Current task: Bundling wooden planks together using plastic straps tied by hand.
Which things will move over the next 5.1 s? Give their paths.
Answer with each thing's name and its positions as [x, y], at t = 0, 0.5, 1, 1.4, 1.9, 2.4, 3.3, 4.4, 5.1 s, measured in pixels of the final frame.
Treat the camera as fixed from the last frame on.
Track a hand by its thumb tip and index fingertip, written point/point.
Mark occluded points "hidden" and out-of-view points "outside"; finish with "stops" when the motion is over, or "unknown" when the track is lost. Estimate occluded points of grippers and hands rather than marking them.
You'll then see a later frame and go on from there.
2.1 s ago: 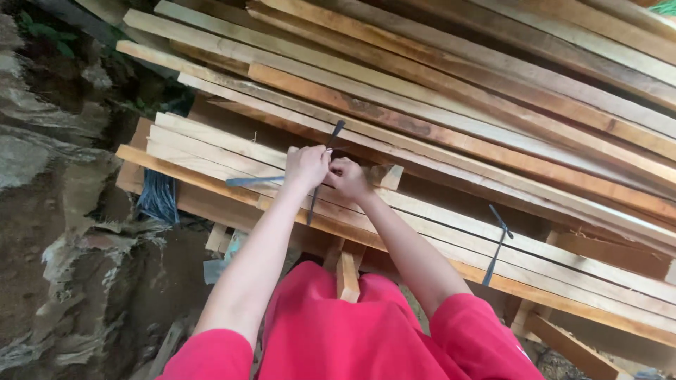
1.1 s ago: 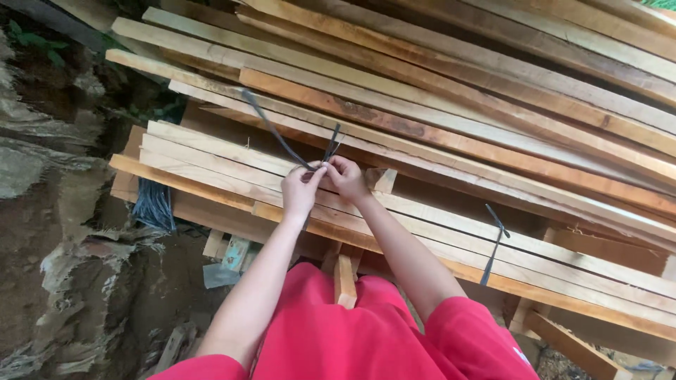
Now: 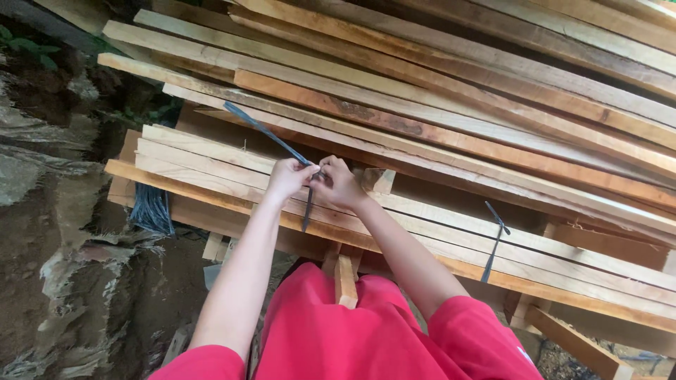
dark plastic tying strap: [314, 169] [311, 169] [315, 179] [316, 190] [314, 192] [316, 182] [320, 176] [316, 179] [313, 178]
left hand: [315, 168]/[311, 170] [314, 164]/[310, 167] [320, 177]/[317, 184] [317, 197]/[315, 197] [318, 197]/[317, 197] [307, 184]/[307, 190] [322, 186]/[317, 179] [315, 184]/[317, 189] [315, 183]/[318, 190]
right hand: [311, 184]/[324, 181] [319, 173]/[324, 175] [324, 156]/[325, 162] [329, 157]/[328, 161] [322, 179]/[327, 175] [319, 164]/[324, 176] [321, 167]/[329, 170] [327, 151]/[319, 168] [327, 167]/[326, 178]

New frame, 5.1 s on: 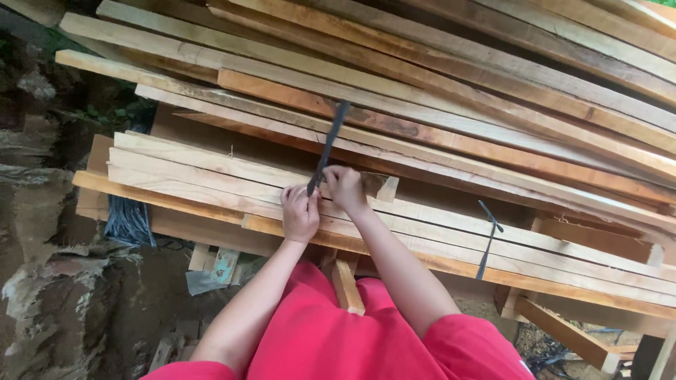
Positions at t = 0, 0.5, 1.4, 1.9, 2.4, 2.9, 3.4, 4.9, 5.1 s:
dark plastic tying strap: [314, 184] [316, 182] [316, 170] [315, 184] [317, 167] [321, 165] [321, 176] [315, 174] [315, 172]
left hand: [318, 190]/[321, 197] [321, 190]/[320, 198] [322, 177]/[322, 194] [331, 192]/[329, 206] [318, 168]/[320, 177] [325, 166]/[321, 159] [319, 182]/[309, 171] [317, 173]/[315, 171] [317, 170]/[313, 168]
right hand: [326, 171]/[326, 183] [321, 181]/[319, 181] [322, 175]/[320, 175] [318, 173]/[317, 168] [318, 170]/[323, 160] [322, 173]/[317, 174] [324, 170]/[321, 174] [317, 187]/[323, 183] [319, 179]/[321, 174]

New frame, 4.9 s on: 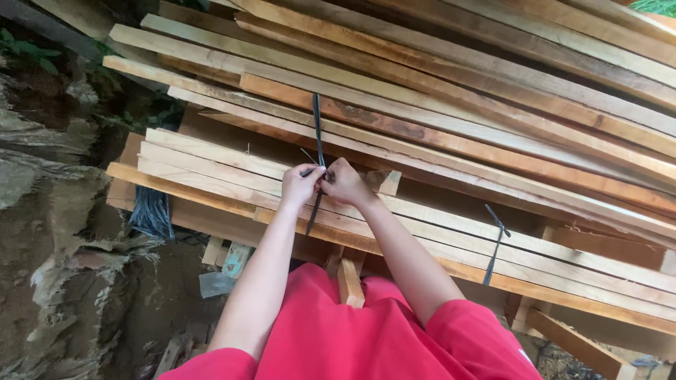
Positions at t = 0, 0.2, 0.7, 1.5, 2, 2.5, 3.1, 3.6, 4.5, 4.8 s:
dark plastic tying strap: [321, 173] [321, 171] [324, 169] [324, 173] [326, 173] [326, 175] [341, 182] stops
left hand: [322, 171]/[321, 170] [323, 168]/[319, 167] [319, 156]/[322, 156] [320, 150]/[319, 152] [321, 149]/[320, 152] [322, 149]/[322, 151] [363, 217]/[354, 187] [363, 213]/[355, 183] [420, 266]/[454, 231] [416, 265]/[451, 231]
right hand: [322, 185]/[328, 181] [324, 177]/[326, 172] [331, 186]/[334, 186] [327, 186]/[334, 194] [332, 195]/[340, 190] [334, 193]/[336, 190] [442, 228]/[471, 209] [451, 232]/[478, 214] [462, 239]/[457, 228] [458, 235]/[457, 222]

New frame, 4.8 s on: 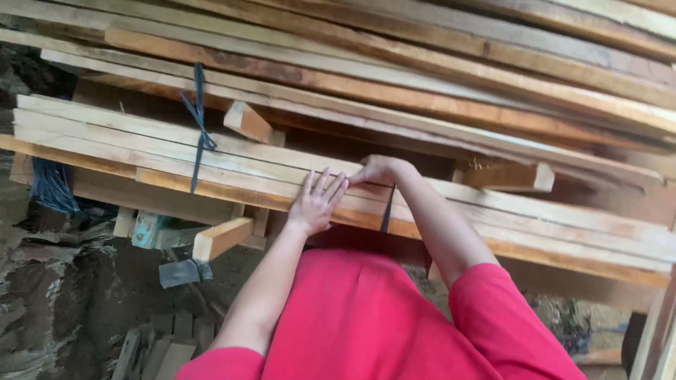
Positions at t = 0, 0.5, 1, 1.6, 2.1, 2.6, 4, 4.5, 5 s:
dark plastic tying strap: [203, 138] [192, 150] [183, 153] [181, 154] [181, 162] [180, 156] [180, 155] [190, 153] [186, 151]
bundle of long wooden planks: [375, 198] [373, 202] [370, 191] [378, 186] [379, 191] [384, 187] [382, 185] [379, 181] [380, 179]
left hand: [324, 222]/[346, 181] [282, 240]/[316, 230] [314, 191]/[331, 193] [345, 197]/[344, 186] [347, 188]/[348, 177] [356, 199]/[360, 190] [292, 189]/[304, 182] [281, 170]/[305, 160] [263, 174]/[285, 167]
right hand: [352, 184]/[362, 174] [346, 187]/[360, 162] [355, 213]/[369, 180] [369, 199]/[381, 161] [369, 205]/[378, 167] [381, 202]/[390, 173] [396, 209]/[406, 168] [341, 181]/[356, 167] [333, 153]/[352, 153]

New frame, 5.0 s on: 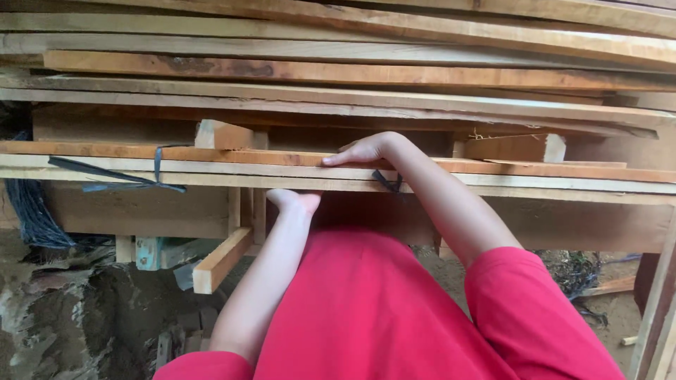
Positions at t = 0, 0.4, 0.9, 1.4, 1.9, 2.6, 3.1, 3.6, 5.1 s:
dark plastic tying strap: [157, 182] [156, 193] [143, 175] [150, 178] [144, 193] [155, 196] [153, 198] [142, 189] [76, 278]
bundle of long wooden planks: [372, 174] [370, 184] [368, 167] [366, 172] [360, 183] [365, 189] [373, 190] [363, 191] [416, 268]
left hand: [247, 187]/[270, 174] [246, 184]/[270, 172] [250, 187]/[276, 175] [253, 187]/[280, 177] [268, 182]/[298, 171] [257, 205]/[292, 190] [248, 205]/[286, 194] [243, 199]/[276, 191] [239, 294]/[287, 230]
right hand: [315, 167]/[337, 155] [320, 177]/[337, 148] [300, 184]/[314, 127] [329, 165]/[345, 152] [336, 207]/[340, 164] [344, 204]/[352, 165] [390, 210]/[398, 167] [375, 207]/[386, 170] [470, 291]/[477, 229]

